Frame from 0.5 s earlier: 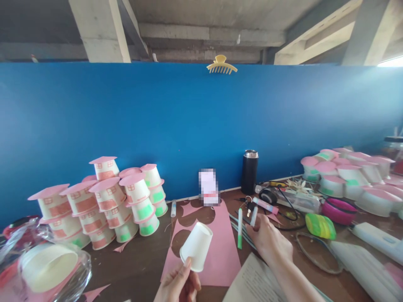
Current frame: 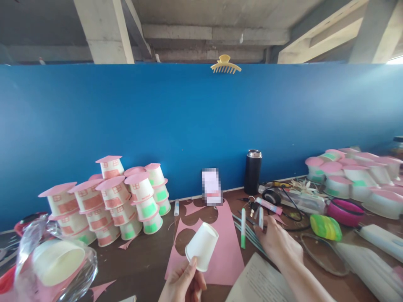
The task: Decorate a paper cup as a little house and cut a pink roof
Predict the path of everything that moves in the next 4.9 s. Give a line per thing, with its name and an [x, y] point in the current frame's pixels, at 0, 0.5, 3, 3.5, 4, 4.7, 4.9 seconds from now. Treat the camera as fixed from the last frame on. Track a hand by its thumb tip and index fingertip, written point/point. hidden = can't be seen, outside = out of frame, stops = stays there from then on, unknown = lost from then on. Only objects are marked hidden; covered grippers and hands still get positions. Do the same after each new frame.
white paper cup: [202, 246] [199, 245] [198, 257] [198, 257] [202, 258] [211, 253] [209, 261]
white marker with pink end: [261, 219] [257, 205] [248, 224] [237, 254] [225, 256] [242, 250] [239, 254]
right hand: [258, 225]/[260, 221] [257, 217]/[259, 211] [235, 228]/[233, 231] [221, 245]/[220, 238] [206, 266]/[209, 238] [225, 245]/[225, 228] [222, 251]/[221, 234]

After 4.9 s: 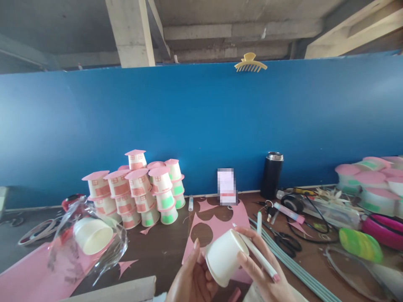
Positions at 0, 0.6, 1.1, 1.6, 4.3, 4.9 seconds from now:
white paper cup: [226, 257] [210, 239] [216, 243] [228, 259] [215, 242] [215, 244]
white marker with pink end: [258, 254] [269, 251] [257, 249] [254, 248] [255, 276] [255, 276]
left hand: [203, 241]/[214, 251] [204, 248]/[207, 250] [220, 258]/[224, 271] [208, 247]/[223, 266] [215, 254]/[217, 259] [214, 256]/[221, 265]
right hand: [240, 248]/[238, 233] [255, 239]/[250, 223] [241, 241]/[243, 229] [240, 244]/[240, 229] [232, 267]/[228, 259] [234, 267]/[229, 258]

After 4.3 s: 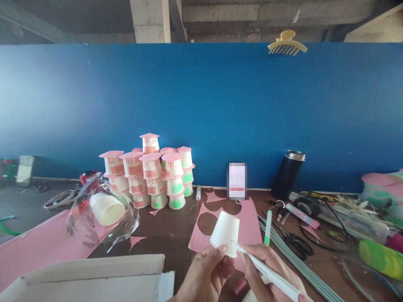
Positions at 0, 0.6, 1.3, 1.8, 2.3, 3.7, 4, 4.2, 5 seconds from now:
right hand: [245, 260]/[240, 251] [245, 260]/[240, 250] [247, 258]/[242, 247] [247, 258]/[243, 248] [247, 257]/[242, 248] [245, 260]/[240, 254] [243, 259]/[239, 255] [243, 260]/[239, 255] [241, 263]/[236, 259]

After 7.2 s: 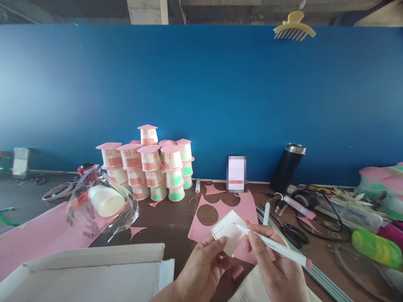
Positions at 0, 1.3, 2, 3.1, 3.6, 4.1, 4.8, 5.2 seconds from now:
white marker with pink end: [273, 245] [268, 256] [267, 257] [265, 257] stops
left hand: [226, 237]/[231, 235] [232, 242]/[238, 252] [231, 243]/[238, 250] [229, 239]/[235, 246] [227, 238]/[232, 245] [224, 235]/[230, 240] [223, 234]/[230, 235] [221, 232]/[226, 234]
right hand: [254, 236]/[249, 231] [244, 246]/[241, 241] stops

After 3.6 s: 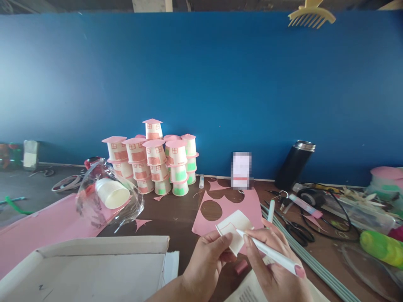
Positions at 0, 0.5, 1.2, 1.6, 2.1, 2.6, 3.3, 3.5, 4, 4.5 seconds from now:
white paper cup: [234, 231] [233, 230] [233, 230] [232, 230] [231, 229] [230, 224] stops
left hand: [232, 233]/[237, 240] [229, 231]/[235, 235] [228, 229]/[235, 230] [226, 228]/[231, 229] [221, 226]/[225, 227] [220, 225]/[227, 224] [231, 233]/[232, 219] [230, 233]/[232, 224] stops

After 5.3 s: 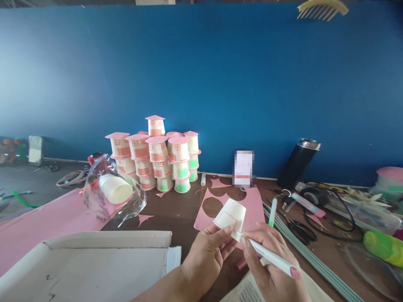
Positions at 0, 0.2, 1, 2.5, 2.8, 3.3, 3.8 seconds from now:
white marker with pink end: [271, 256] [269, 257] [289, 264] [282, 242] [282, 245] [275, 250] hidden
left hand: [231, 227]/[231, 217] [230, 226]/[230, 217] [230, 226]/[233, 216] [223, 226]/[226, 224] [223, 226]/[223, 222] [223, 225]/[223, 223] [226, 226]/[225, 225]
right hand: [246, 244]/[243, 240] [244, 243]/[241, 240] [260, 233]/[255, 221] [271, 233]/[264, 212] [268, 233]/[259, 215] [257, 240]/[253, 229] unknown

